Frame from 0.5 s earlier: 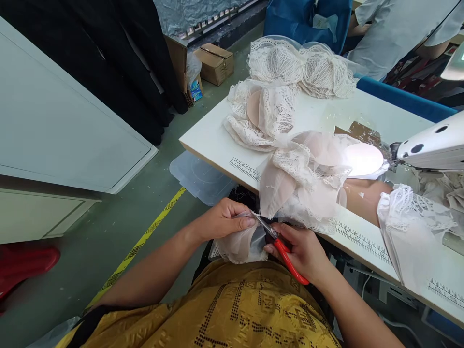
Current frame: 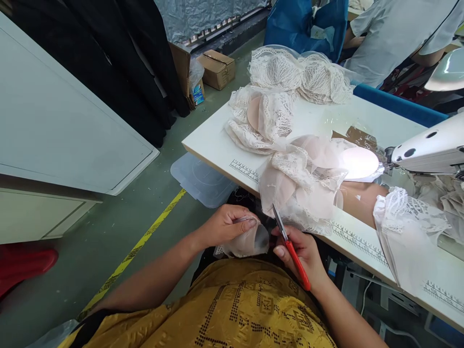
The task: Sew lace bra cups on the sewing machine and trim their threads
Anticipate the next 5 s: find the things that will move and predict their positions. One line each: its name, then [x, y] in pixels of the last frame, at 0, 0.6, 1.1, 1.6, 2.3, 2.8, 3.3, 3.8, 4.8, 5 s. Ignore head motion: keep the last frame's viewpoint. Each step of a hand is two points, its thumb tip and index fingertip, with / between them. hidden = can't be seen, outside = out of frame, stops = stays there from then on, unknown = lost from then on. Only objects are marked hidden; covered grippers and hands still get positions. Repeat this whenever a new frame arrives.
red-handled thread snips: [292, 251] [319, 258] [325, 261] [388, 344] [338, 288] [347, 309] [322, 294] [319, 299] [316, 297] [314, 296]
pale pink lace bra cup: [245, 240] [253, 247] [262, 255] [318, 292] [305, 307] [280, 281] [281, 275] [282, 286] stops
pale pink lace bra cup: [280, 186] [287, 186] [292, 226] [319, 257] [309, 299] [283, 279] [285, 273] [286, 284] stops
left hand: [255, 223]/[260, 226] [277, 211]/[282, 211] [282, 237]/[290, 240] [300, 256]/[296, 265] [314, 297]/[307, 300] [292, 258]/[302, 263] [290, 258]/[300, 260] [299, 275]/[309, 277] [297, 278]/[310, 281] [297, 278]/[310, 281]
right hand: [274, 247]/[270, 239] [296, 252]/[298, 228] [297, 245]/[303, 231] [337, 317]/[329, 296] [311, 272]/[310, 248] [325, 306]/[318, 269] [307, 297]/[298, 271] [300, 308]/[293, 264] [301, 298]/[297, 277] [300, 293]/[298, 278]

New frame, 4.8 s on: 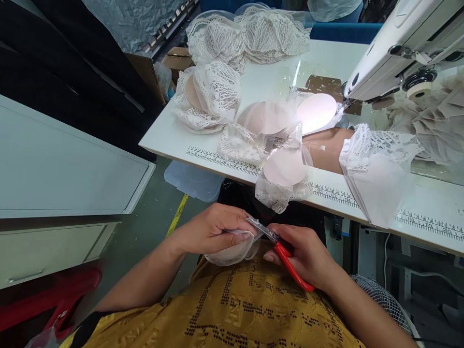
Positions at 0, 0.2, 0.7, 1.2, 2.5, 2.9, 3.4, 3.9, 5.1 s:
red-handled thread snips: [281, 253] [283, 253] [299, 254] hidden [305, 246] [300, 246] [299, 246] [301, 248] [269, 233]
pale pink lace bra cup: [231, 249] [232, 250] [250, 258] hidden [379, 176] stops
pale pink lace bra cup: [236, 247] [238, 248] [254, 258] hidden [374, 175] stops
pale pink lace bra cup: [283, 171] [283, 171] [283, 171] [283, 171] [283, 171] [250, 161] [242, 139] [238, 174] [210, 232]
pale pink lace bra cup: [316, 112] [316, 112] [316, 112] [316, 112] [316, 112] [316, 112] [300, 119] [279, 141] [272, 179]
left hand: [248, 239]/[262, 239] [249, 239]/[263, 240] [253, 288]/[275, 253] unknown
right hand: [265, 257]/[265, 240] [269, 254]/[269, 241] [284, 254]/[294, 254] unknown

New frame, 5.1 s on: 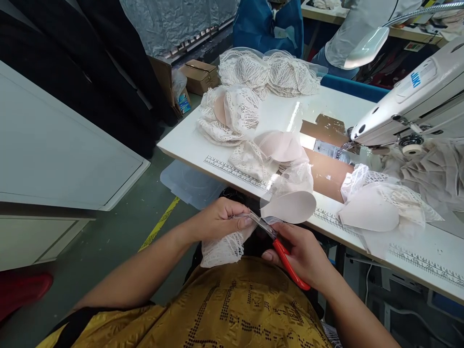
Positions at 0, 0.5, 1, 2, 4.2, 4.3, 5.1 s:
red-handled thread snips: [280, 251] [280, 245] [297, 243] [302, 268] [308, 283] [312, 288] [299, 262]
pale pink lace bra cup: [226, 244] [227, 243] [242, 216] [234, 258] hidden hidden [388, 207]
pale pink lace bra cup: [290, 201] [290, 201] [290, 201] [250, 245] hidden hidden [388, 207]
left hand: [255, 221]/[252, 233] [256, 217]/[246, 233] [257, 207]/[266, 207] [259, 228]/[270, 231] unknown
right hand: [263, 252]/[263, 233] [266, 244]/[268, 234] [278, 244]/[274, 230] [284, 264]/[280, 253] [288, 263]/[286, 262] [290, 266]/[288, 264] [292, 265]/[282, 258]

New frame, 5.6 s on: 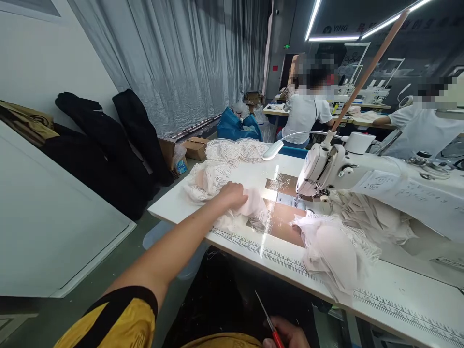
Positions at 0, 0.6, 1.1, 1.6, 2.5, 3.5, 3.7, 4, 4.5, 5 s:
red-handled thread snips: [285, 335] [285, 336] [263, 308] [245, 300] [255, 306] [260, 322] [257, 319] [261, 322] [253, 315] [254, 315]
pale pink lace bra cup: [250, 203] [229, 252] [208, 290] [200, 295] hidden [209, 305] [209, 305] [209, 298] [213, 303] [215, 303]
pale pink lace bra cup: [231, 220] [254, 205] [243, 237] [243, 237] [243, 236] [216, 290] [215, 290] [214, 283] [218, 288] [220, 289]
left hand: [246, 197]/[243, 194] [254, 213]/[249, 224] [227, 262]/[229, 273] [219, 267]/[222, 279] [226, 265]/[232, 266] [225, 281]/[235, 283] [224, 282]/[234, 285] [219, 277]/[229, 277] [224, 286]/[234, 286] [227, 287]/[235, 285]

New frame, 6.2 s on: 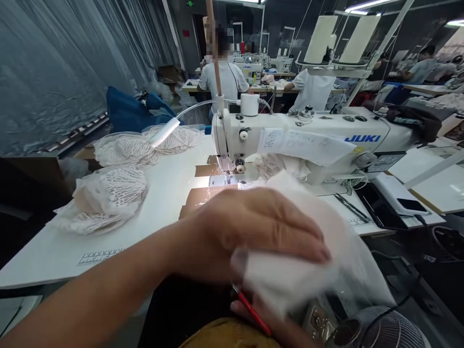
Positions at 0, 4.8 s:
pale pink lace bra cup: [308, 251] [259, 208]
pale pink lace bra cup: [315, 242] [259, 207]
bunch of lace bra cups: [103, 198] [134, 215]
left hand: [290, 270]/[318, 262] [86, 226]/[78, 240]

